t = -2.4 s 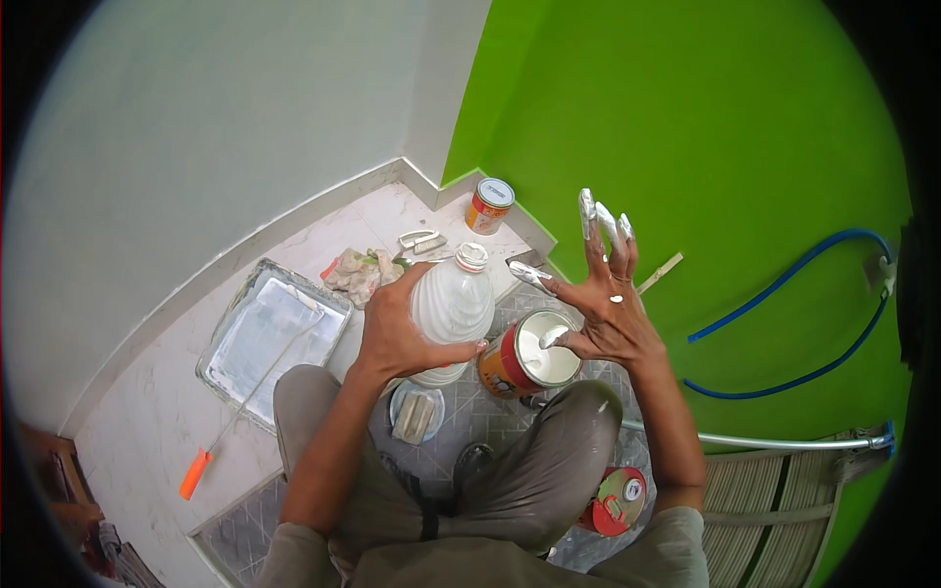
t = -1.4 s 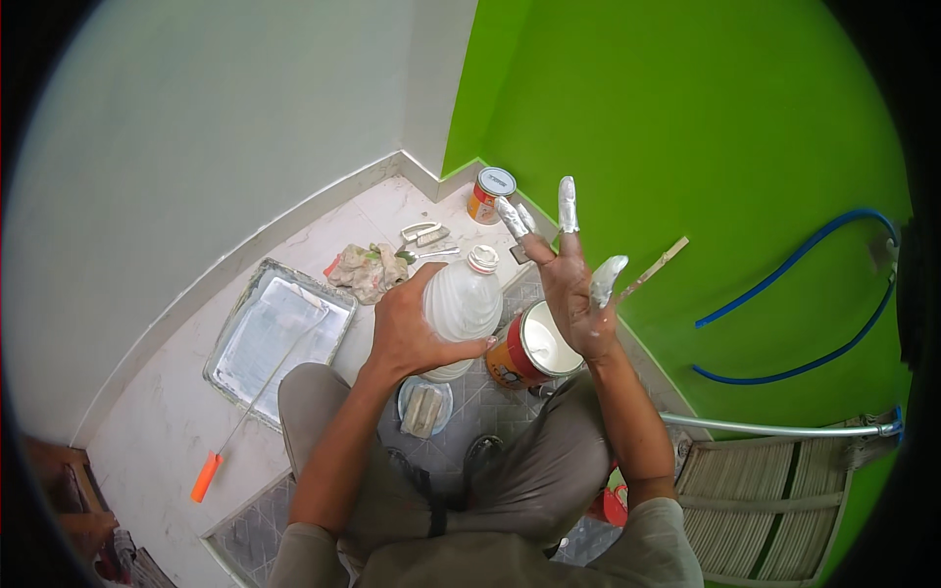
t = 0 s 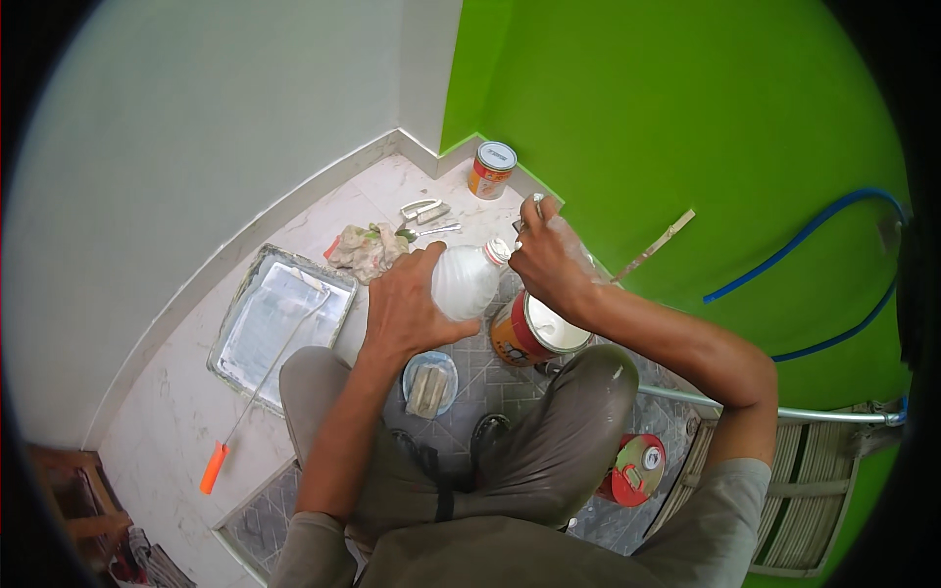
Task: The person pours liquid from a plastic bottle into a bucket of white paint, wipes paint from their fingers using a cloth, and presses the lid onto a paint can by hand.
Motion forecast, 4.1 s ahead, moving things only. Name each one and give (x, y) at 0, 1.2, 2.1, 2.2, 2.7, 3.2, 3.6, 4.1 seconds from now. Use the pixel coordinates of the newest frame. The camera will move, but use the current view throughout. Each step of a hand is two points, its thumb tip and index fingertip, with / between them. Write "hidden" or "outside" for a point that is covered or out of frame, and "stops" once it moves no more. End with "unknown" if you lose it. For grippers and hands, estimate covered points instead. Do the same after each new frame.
translucent plastic bottle: (463, 282) (429, 267) (491, 350) (489, 361) (489, 379) (479, 333) (489, 299) (486, 298)
left hand: (467, 312)/(438, 247) (449, 293)/(409, 237) (504, 378)/(481, 326) (508, 385)/(482, 339) (497, 401)/(484, 352) (502, 341)/(463, 302) (508, 309)/(470, 262) (505, 309)/(467, 262)
right hand: (533, 257)/(538, 246) (523, 254)/(520, 244) (667, 182)/(592, 147) (666, 183)/(587, 150) (683, 196)/(581, 155) (566, 220)/(555, 193) (495, 271)/(522, 215) (501, 276)/(532, 217)

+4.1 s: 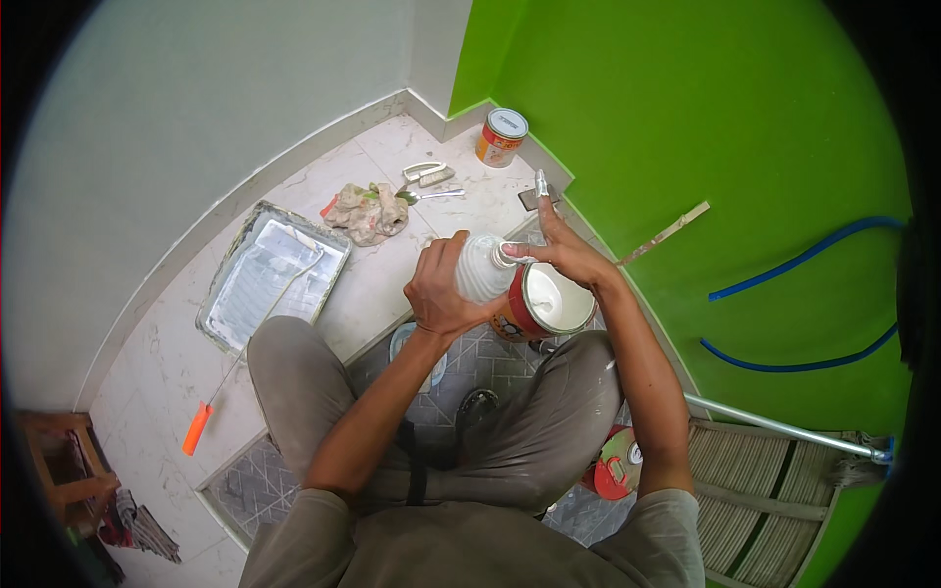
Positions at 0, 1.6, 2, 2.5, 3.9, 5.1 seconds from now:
translucent plastic bottle: (482, 269) (474, 254) (484, 267) (481, 301) (490, 342) (490, 342)
left hand: (502, 283)/(465, 229) (492, 275)/(457, 216) (493, 284)/(470, 225) (500, 319)/(468, 272) (687, 431)/(680, 424) (622, 464)/(624, 446)
right hand: (501, 248)/(539, 189) (518, 220)/(568, 176) (517, 259)/(542, 207) (554, 216)/(586, 172) (824, 390)/(822, 352) (713, 455)/(716, 456)

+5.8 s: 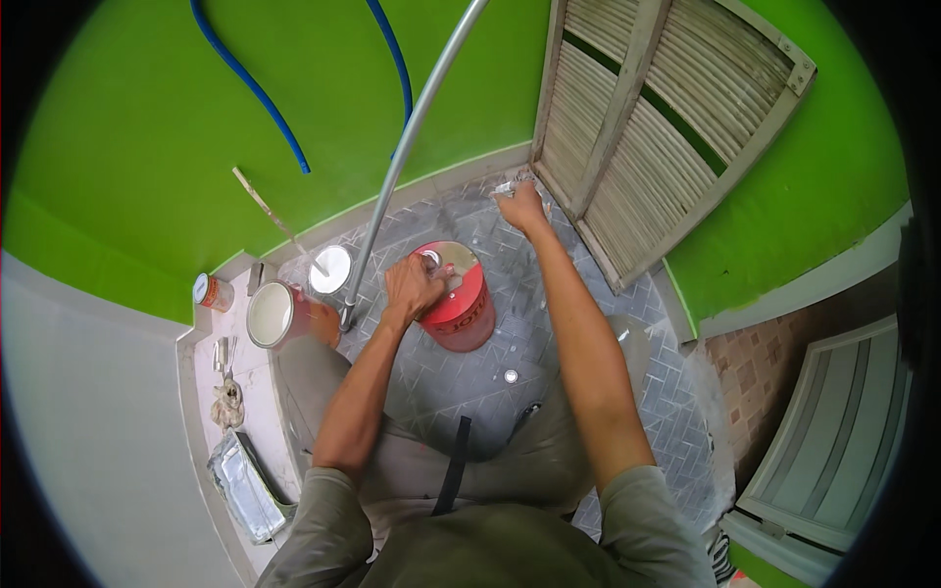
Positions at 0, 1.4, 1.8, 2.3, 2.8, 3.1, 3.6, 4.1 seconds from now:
red and orange can with handle and spout: (454, 298) (478, 231) stops
left hand: (452, 266)/(428, 273) (485, 188)/(475, 186) (492, 186)/(482, 182) stops
right hand: (489, 194)/(508, 191) (494, 197)/(501, 196) (499, 189)/(511, 191) (511, 182)/(518, 175) (506, 182)/(516, 173) (509, 173)/(521, 173) (505, 179)/(513, 175) (499, 181)/(517, 175)

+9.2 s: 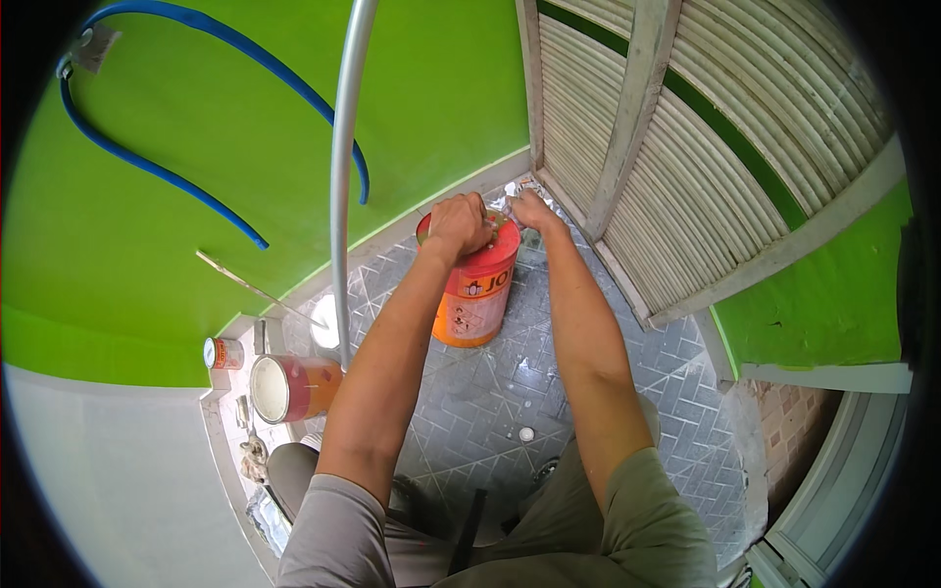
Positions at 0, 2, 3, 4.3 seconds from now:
red and orange can with handle and spout: (470, 284) (450, 310) (441, 311) (441, 311)
paint-stained cloth: (254, 459) (254, 459) (262, 449) (385, 257)
left hand: (494, 220)/(475, 212) (446, 289)/(431, 281) (272, 448)/(251, 435) (408, 243)/(386, 216)
right hand: (506, 192)/(516, 197) (540, 191)/(542, 167) (468, 181)/(493, 181) (411, 217)/(373, 221)

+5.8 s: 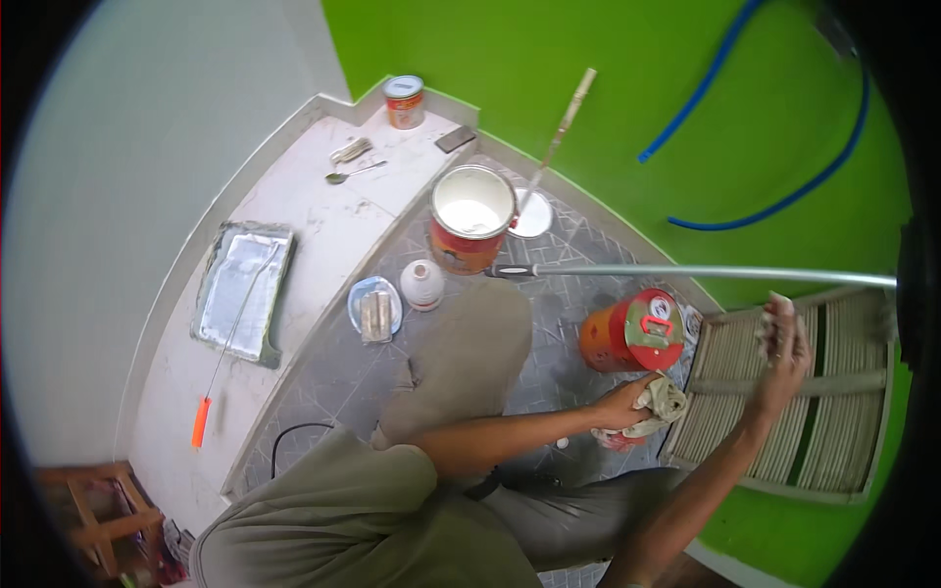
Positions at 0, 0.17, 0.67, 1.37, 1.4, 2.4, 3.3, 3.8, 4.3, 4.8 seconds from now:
paint-stained cloth: (651, 407) (624, 408) (649, 336) (675, 355) (672, 356) (682, 340) (677, 330) (672, 385) (689, 351) (689, 383)
small thin screwdriver: (769, 335) (526, 198) (341, 200) stops
left hand: (655, 414)/(666, 384) (655, 385)/(657, 345) (627, 354)/(622, 337) (670, 357)/(671, 332) (665, 358)/(666, 334) (664, 335)/(671, 322) (669, 331)/(670, 319) (661, 383)/(657, 375) (672, 360)/(677, 345) (670, 378)/(679, 363)
right hand: (784, 310)/(774, 301) (562, 210)/(558, 203) (383, 191)/(402, 176) (632, 350)/(655, 327) (634, 349)/(657, 328) (639, 362)/(659, 339) (656, 384)/(674, 358) (637, 367)/(654, 356) (681, 369)/(689, 370) (677, 372)/(680, 345)

